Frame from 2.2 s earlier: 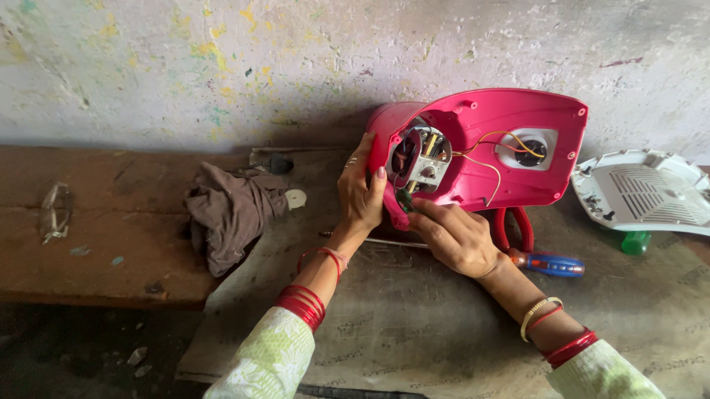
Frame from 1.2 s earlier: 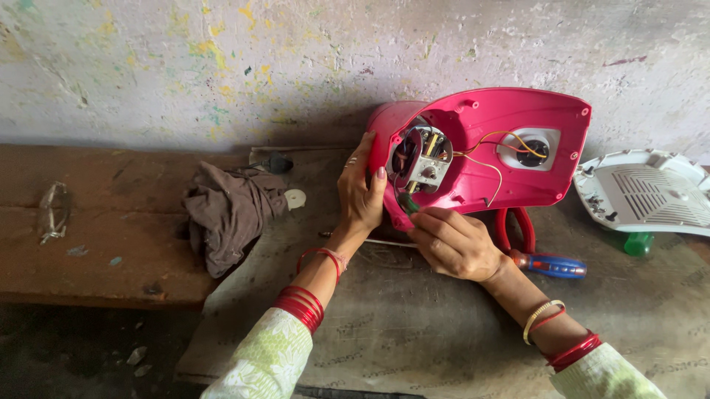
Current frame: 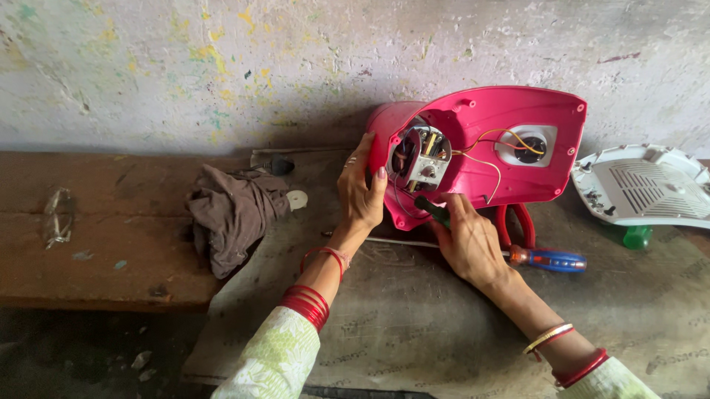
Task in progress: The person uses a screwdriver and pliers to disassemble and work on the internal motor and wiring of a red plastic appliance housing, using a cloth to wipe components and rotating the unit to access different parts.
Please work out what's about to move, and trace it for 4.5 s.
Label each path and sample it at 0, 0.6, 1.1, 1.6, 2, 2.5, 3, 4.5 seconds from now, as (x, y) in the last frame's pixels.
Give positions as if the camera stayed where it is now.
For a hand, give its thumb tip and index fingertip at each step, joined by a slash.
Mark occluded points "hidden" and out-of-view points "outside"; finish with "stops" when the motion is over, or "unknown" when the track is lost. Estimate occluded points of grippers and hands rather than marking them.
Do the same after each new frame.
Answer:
left hand: (382, 167)/(369, 133) (382, 166)/(370, 134) (379, 163)/(370, 132) (359, 157)/(383, 150) (360, 157)/(386, 152) (364, 154)/(378, 159) (368, 155)/(383, 167) (363, 153)/(379, 172)
right hand: (434, 222)/(438, 199) (432, 220)/(440, 209) (434, 218)/(441, 211) (435, 215)/(446, 214) (439, 218)/(442, 208) (435, 223)/(437, 208) (426, 224)/(437, 209) (437, 243)/(431, 225)

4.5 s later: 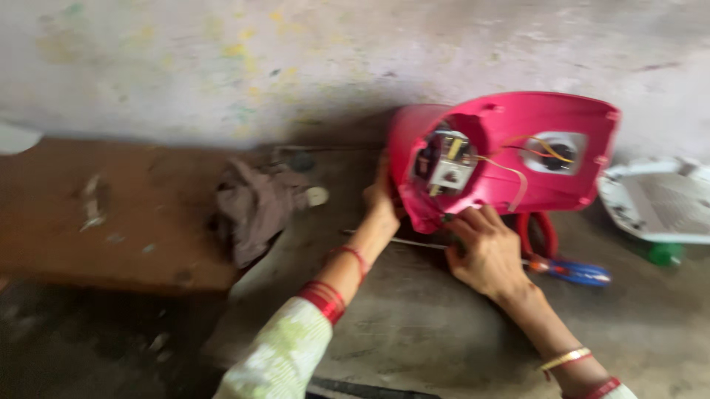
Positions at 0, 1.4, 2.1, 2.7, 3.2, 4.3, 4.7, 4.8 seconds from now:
red plastic appliance housing with motor: (501, 156) (496, 163) (494, 163) (495, 162) (491, 167) (444, 179) (468, 178) (470, 177)
green-handled screwdriver: (447, 219) (491, 216) stops
white vented plastic cover: (666, 202) (666, 202) outside (709, 190) (698, 194) stops
left hand: (384, 153)/(399, 172) (413, 172)/(412, 134) (416, 172)/(414, 136) (415, 171)/(414, 135) (385, 161)/(395, 134) (343, 139)/(360, 139) (370, 174)/(380, 129) (369, 173)/(381, 130)
right hand: (454, 245)/(449, 226) (632, 214)/(675, 203) outside outside outside (533, 198)/(533, 175) (572, 185)/(574, 179) (600, 179)/(600, 171)

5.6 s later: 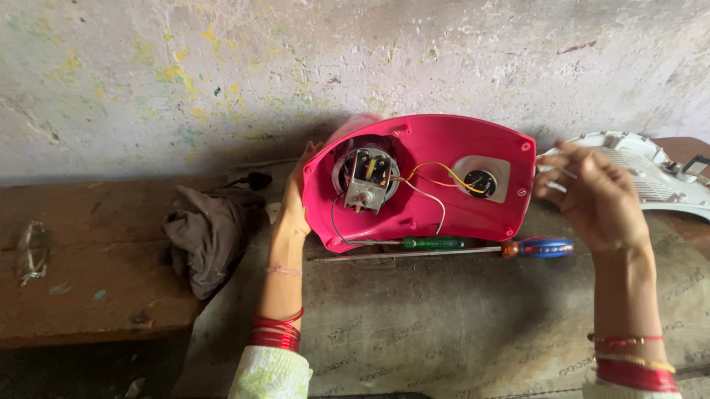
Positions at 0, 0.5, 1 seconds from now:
red plastic appliance housing with motor: (418, 181) (434, 179) (434, 172)
left hand: (309, 148)/(333, 147) (312, 151)/(329, 144) (326, 154)/(338, 142)
right hand: (588, 160)/(564, 161) (493, 243)/(486, 218) (439, 251)/(442, 230)

